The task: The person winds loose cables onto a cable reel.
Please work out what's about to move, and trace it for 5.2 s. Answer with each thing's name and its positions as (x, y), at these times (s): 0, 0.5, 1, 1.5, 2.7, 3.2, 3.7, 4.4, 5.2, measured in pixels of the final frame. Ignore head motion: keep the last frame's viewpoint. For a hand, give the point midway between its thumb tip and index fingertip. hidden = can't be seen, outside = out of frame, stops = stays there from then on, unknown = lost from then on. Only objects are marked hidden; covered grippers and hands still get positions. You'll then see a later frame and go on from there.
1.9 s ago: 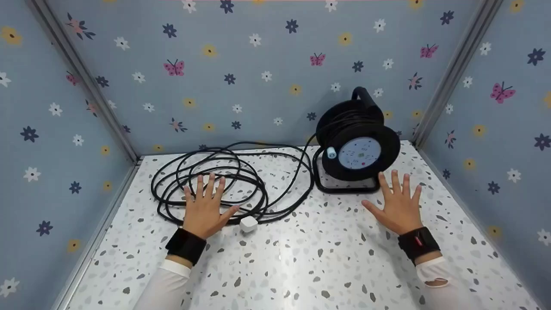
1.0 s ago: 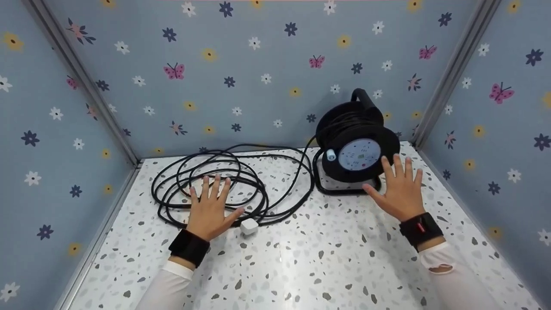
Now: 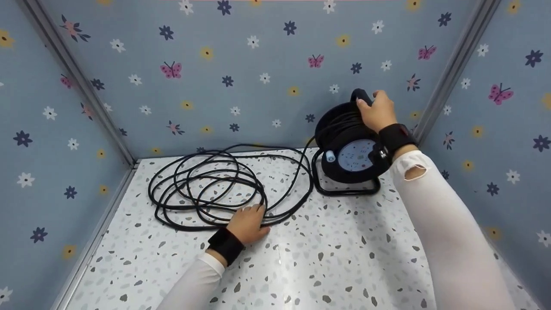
black cable reel: (352, 145) (350, 146) (350, 151) (355, 170) (352, 177) (348, 174) stops
left hand: (261, 211) (257, 215) (247, 213) (244, 213) (233, 212) (240, 217) (253, 220) (270, 179) (183, 173)
right hand: (361, 91) (358, 100) (358, 105) (360, 124) (350, 129) stops

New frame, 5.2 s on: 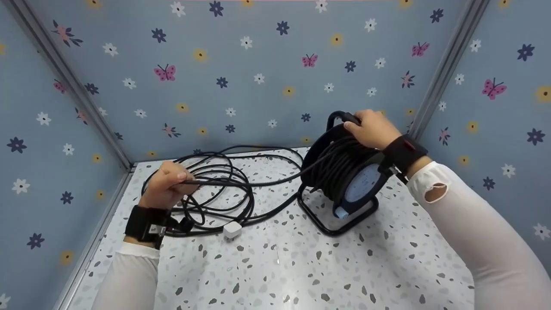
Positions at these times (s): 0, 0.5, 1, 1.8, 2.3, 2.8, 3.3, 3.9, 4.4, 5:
left hand: (177, 176) (199, 210) (212, 229) (190, 212) (213, 211) (247, 198) (291, 195) (312, 181) (263, 178) (241, 213)
right hand: (343, 124) (362, 143) (333, 214) (333, 202) (351, 178) (378, 157) (384, 167) (369, 188) (364, 195) (361, 197)

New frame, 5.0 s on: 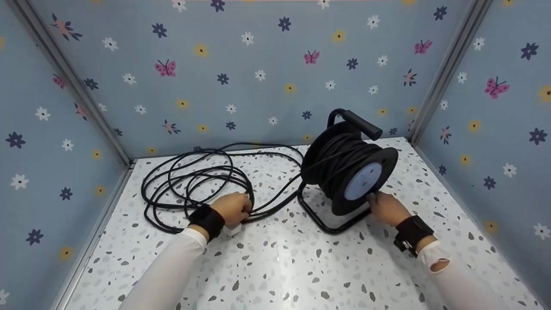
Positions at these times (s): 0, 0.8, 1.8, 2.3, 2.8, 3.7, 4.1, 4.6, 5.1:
left hand: (241, 211) (231, 204) (288, 191) (290, 174) (215, 163) (231, 199) (253, 201) (280, 197) (298, 183)
right hand: (362, 196) (350, 207) (336, 204) (345, 186) (349, 179) (373, 158) (384, 155) (386, 165) (380, 179)

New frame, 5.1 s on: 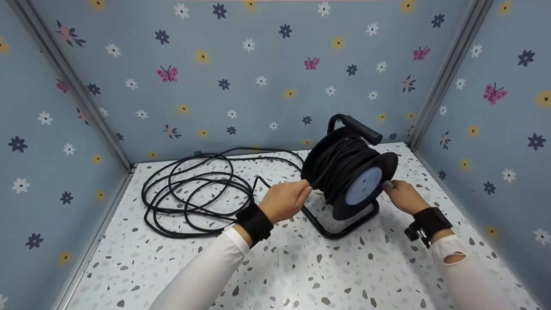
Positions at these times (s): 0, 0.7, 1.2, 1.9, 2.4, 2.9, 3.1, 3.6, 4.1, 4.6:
left hand: (298, 187) (245, 178) (254, 174) (222, 186) (238, 210) (259, 205) (270, 200) (293, 192) (291, 186) (210, 201)
right hand: (380, 184) (370, 193) (366, 192) (365, 195) (364, 202) (343, 211) (337, 216) (335, 215) (338, 200) (340, 195)

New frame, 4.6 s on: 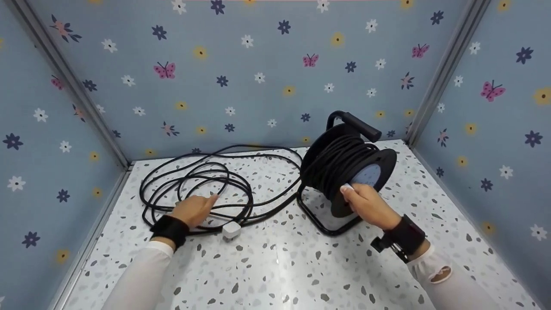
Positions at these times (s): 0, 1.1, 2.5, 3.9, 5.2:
left hand: (209, 198) (218, 214) (283, 195) (217, 161) (253, 215)
right hand: (339, 192) (374, 161) (375, 187) (362, 200) (337, 209)

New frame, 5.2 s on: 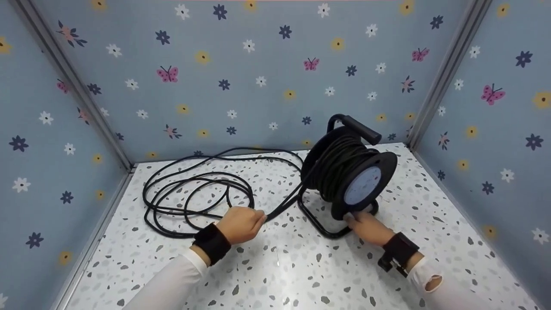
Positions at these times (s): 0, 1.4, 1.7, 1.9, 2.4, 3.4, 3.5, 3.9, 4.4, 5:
left hand: (254, 217) (285, 172) unknown
right hand: (338, 211) (338, 197) (339, 197) (338, 197) (342, 190) (373, 164) (377, 162) (386, 162) (384, 175) (379, 185)

